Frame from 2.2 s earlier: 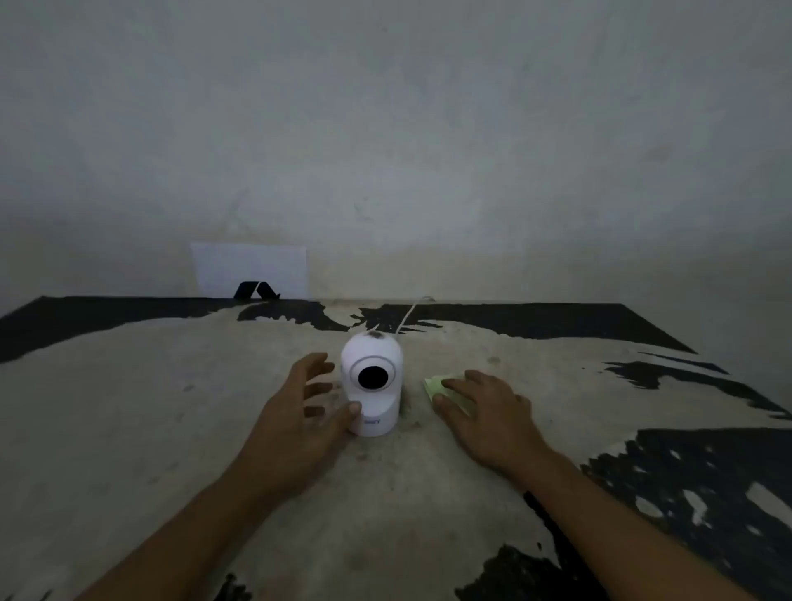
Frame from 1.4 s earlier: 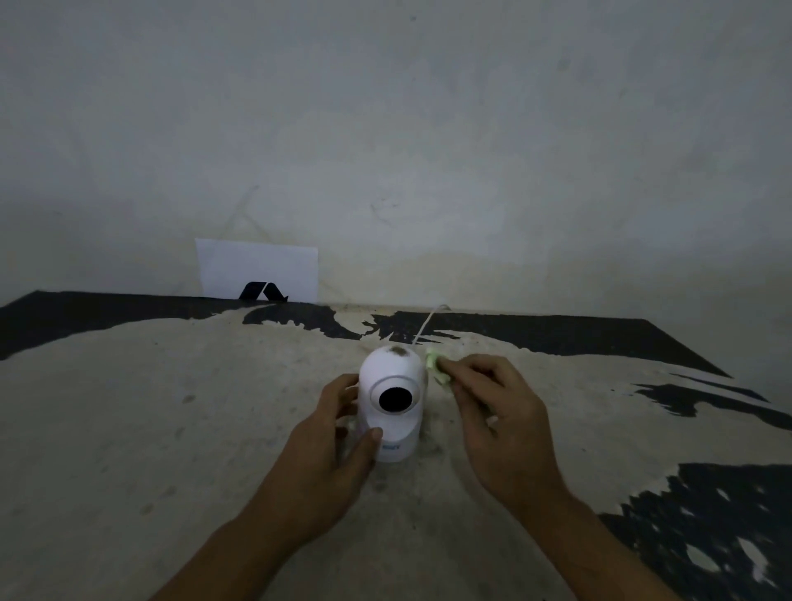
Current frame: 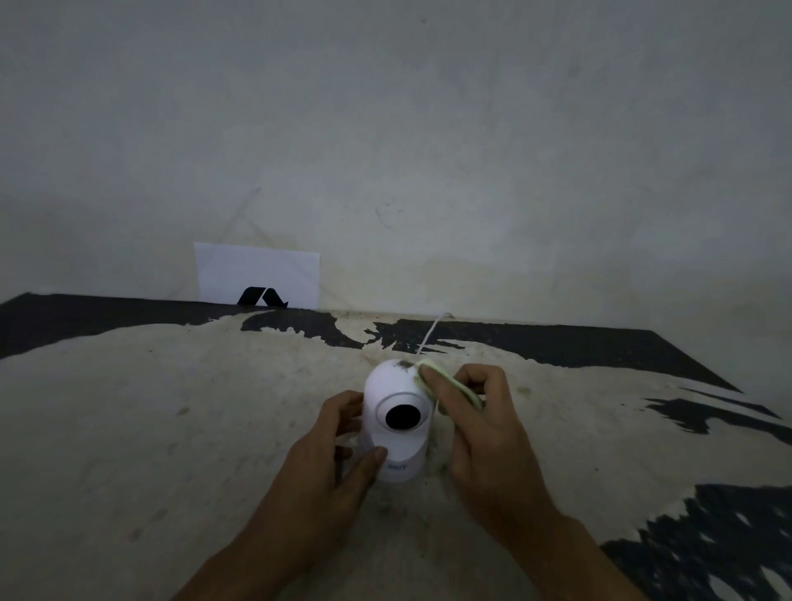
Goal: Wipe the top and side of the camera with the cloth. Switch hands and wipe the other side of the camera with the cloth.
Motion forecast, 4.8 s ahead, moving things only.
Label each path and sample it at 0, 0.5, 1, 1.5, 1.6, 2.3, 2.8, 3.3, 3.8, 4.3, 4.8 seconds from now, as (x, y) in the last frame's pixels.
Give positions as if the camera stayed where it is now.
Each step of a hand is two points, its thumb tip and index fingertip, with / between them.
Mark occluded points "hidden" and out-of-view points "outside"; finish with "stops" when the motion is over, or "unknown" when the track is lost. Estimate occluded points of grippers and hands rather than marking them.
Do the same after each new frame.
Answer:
light green cloth: (448, 379) (434, 383) (424, 374) (433, 380) (442, 393) (442, 424) (406, 470) (435, 411) (429, 395) (398, 426) (346, 403)
left hand: (393, 445)/(373, 389) (393, 447)/(375, 394) (392, 445)/(375, 396) (392, 447)/(376, 397) (392, 448)/(377, 399) (388, 451)/(375, 395) (391, 452)/(375, 396) (392, 446)/(374, 391) (393, 446)/(371, 389) (396, 444)/(389, 406) (343, 392)/(316, 363)
right hand: (445, 403)/(427, 367) (441, 403)/(424, 366) (447, 406)/(428, 360) (447, 405)/(434, 375) (447, 414)/(436, 391) (438, 434)/(436, 419) (405, 477)/(407, 476) (453, 416)/(440, 388) (454, 420)/(430, 378) (423, 432)/(415, 405) (432, 419)/(444, 389)

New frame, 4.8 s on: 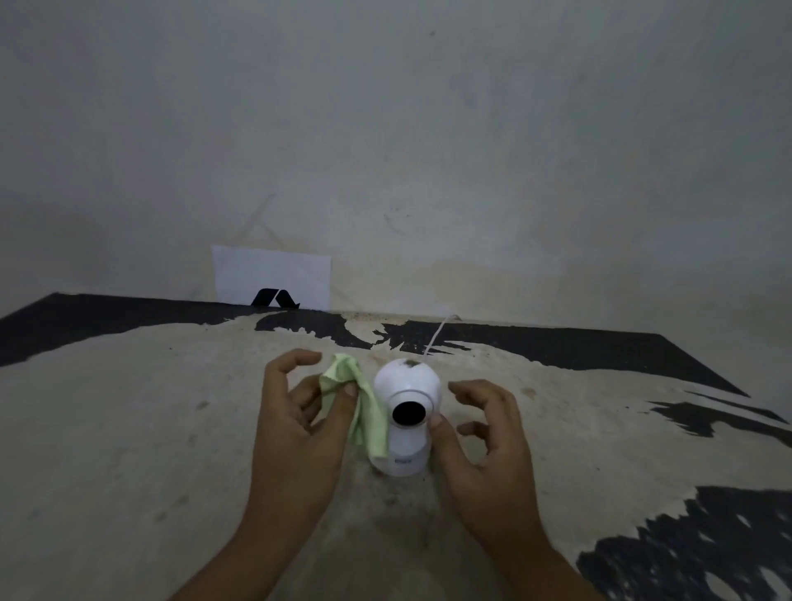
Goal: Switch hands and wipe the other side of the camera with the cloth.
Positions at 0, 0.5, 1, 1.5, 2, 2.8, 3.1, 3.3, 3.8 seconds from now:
light green cloth: (355, 399) (385, 383) (419, 383) (411, 364) (382, 368) (400, 373) (374, 380) (390, 380) (371, 401)
left hand: (353, 388)/(327, 361) (392, 387)/(393, 364) (415, 397)/(424, 373) (383, 362)/(414, 356) (369, 363)/(403, 370) (400, 419)/(404, 362) (395, 434)/(381, 364) (413, 465)/(396, 375) (394, 459)/(376, 378)
right hand: (436, 415)/(448, 387) (405, 434)/(431, 375) (401, 433)/(433, 381) stops

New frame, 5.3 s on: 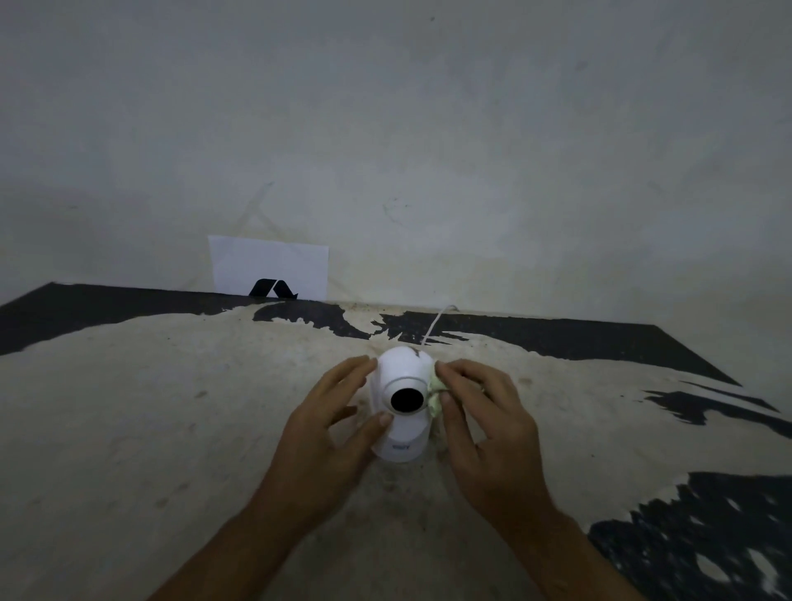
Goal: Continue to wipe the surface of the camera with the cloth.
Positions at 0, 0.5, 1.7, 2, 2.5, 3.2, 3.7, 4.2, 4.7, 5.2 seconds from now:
light green cloth: (436, 394) (437, 375) (426, 361) (443, 367) (448, 369) (406, 376) (429, 373) (422, 370) (377, 366) (446, 391)
left hand: (392, 418)/(382, 359) (403, 423)/(382, 365) (402, 423)/(382, 361) (399, 424)/(378, 361) (401, 424)/(385, 367) (402, 422)/(386, 368) (401, 425)/(387, 370) (398, 421)/(375, 381) (399, 423)/(387, 394) (396, 423)/(385, 394)
right hand: (447, 397)/(446, 365) (447, 399)/(430, 365) (459, 366)/(427, 353) (467, 366)/(436, 350) (460, 362)/(430, 345) (400, 383)/(388, 361) (435, 364)/(425, 348) (432, 358)/(416, 350) (385, 379)/(374, 364) (443, 398)/(442, 372)

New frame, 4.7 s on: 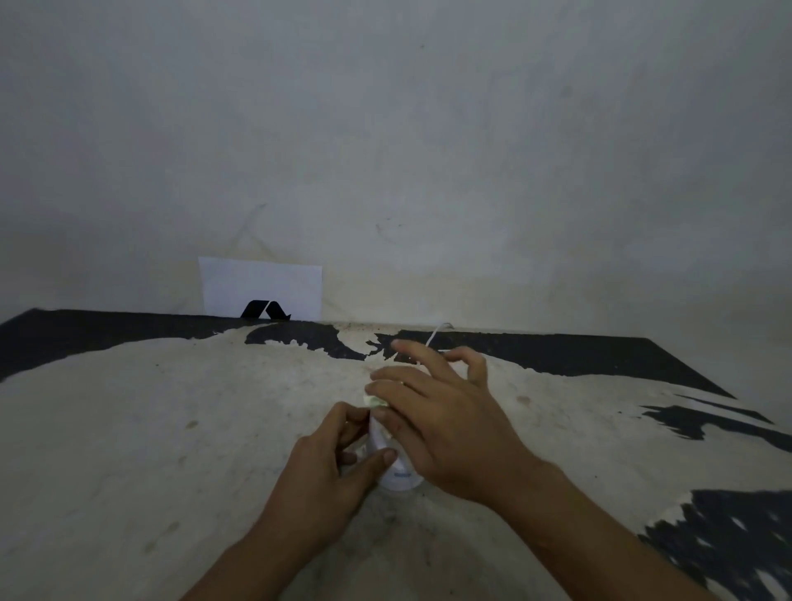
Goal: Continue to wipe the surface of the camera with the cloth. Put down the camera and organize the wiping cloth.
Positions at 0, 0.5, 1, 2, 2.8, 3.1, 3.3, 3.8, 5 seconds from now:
light green cloth: (376, 393) (447, 416) (445, 429) (455, 424) (417, 463) (396, 409) (360, 421) (367, 408) (541, 471)
white security camera: (400, 431) (402, 429) (403, 429) (403, 430) (404, 432) (400, 436) (400, 436) (405, 428) (419, 438)
left hand: (399, 451)/(386, 420) (397, 452)/(384, 421) (397, 452)/(385, 421) (396, 452)/(384, 419) (384, 451)/(378, 410) (379, 431)/(373, 388) (380, 423)/(374, 387) (382, 431)/(382, 406) (522, 452)/(514, 484)
right hand: (384, 407)/(373, 390) (444, 424)/(441, 396) (440, 433)/(446, 420) (455, 417)/(457, 410) (427, 456)/(434, 438) (409, 412)/(411, 392) (410, 415)/(399, 391) (400, 464)/(433, 388) (550, 442)/(537, 445)

